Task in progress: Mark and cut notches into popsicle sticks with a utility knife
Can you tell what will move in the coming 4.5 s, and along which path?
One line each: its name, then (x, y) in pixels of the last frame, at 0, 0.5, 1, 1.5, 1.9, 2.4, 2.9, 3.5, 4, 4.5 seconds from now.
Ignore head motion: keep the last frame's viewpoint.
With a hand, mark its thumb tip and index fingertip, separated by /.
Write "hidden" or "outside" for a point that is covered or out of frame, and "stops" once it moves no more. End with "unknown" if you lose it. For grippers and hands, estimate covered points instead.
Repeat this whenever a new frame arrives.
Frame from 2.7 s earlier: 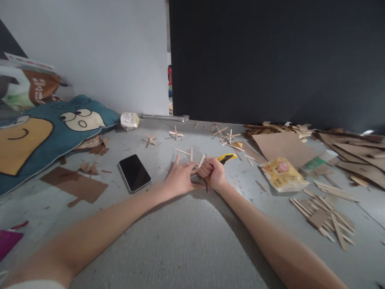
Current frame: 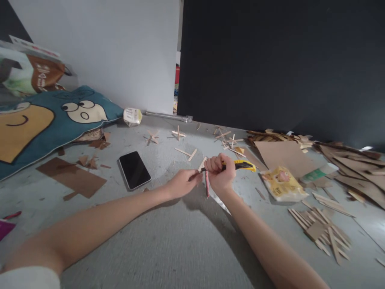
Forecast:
yellow and black utility knife: (231, 165) (230, 170) (232, 164) (229, 162) (228, 163) (225, 163) (208, 155) (205, 162) (208, 164) (208, 160)
small wooden popsicle stick: (195, 174) (197, 171) (198, 171) (199, 171) (199, 172) (197, 169) (188, 157) (192, 161) (199, 169) (196, 166)
left hand: (202, 175)/(198, 184) (198, 173)/(197, 182) (200, 172)/(196, 182) (201, 174)/(198, 182) (200, 173)/(195, 182) (199, 170)/(194, 180) (196, 163)/(192, 163) (198, 165)/(195, 169) (199, 167)/(192, 179) (199, 168)/(197, 176)
right hand: (220, 153)/(223, 170) (218, 154)/(222, 173) (224, 151)/(228, 165) (223, 150)/(229, 163) (222, 151)/(228, 163) (217, 151)/(224, 163) (195, 157)/(202, 164) (195, 167)/(203, 175) (200, 168)/(205, 169) (196, 158)/(198, 163)

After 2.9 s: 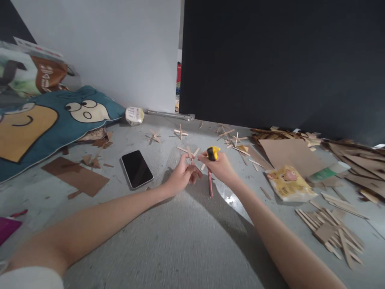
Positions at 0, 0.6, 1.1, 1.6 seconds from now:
yellow and black utility knife: (211, 153) (207, 161) (211, 163) (210, 159)
small wooden popsicle stick: (190, 156) (194, 159) (201, 168) (198, 165)
left hand: (198, 162)/(195, 162) (201, 164)/(198, 168) (201, 166)/(195, 178) (202, 167)/(199, 175)
right hand: (197, 156)/(205, 163) (197, 166)/(206, 174) (203, 166)/(208, 168) (198, 157)/(200, 162)

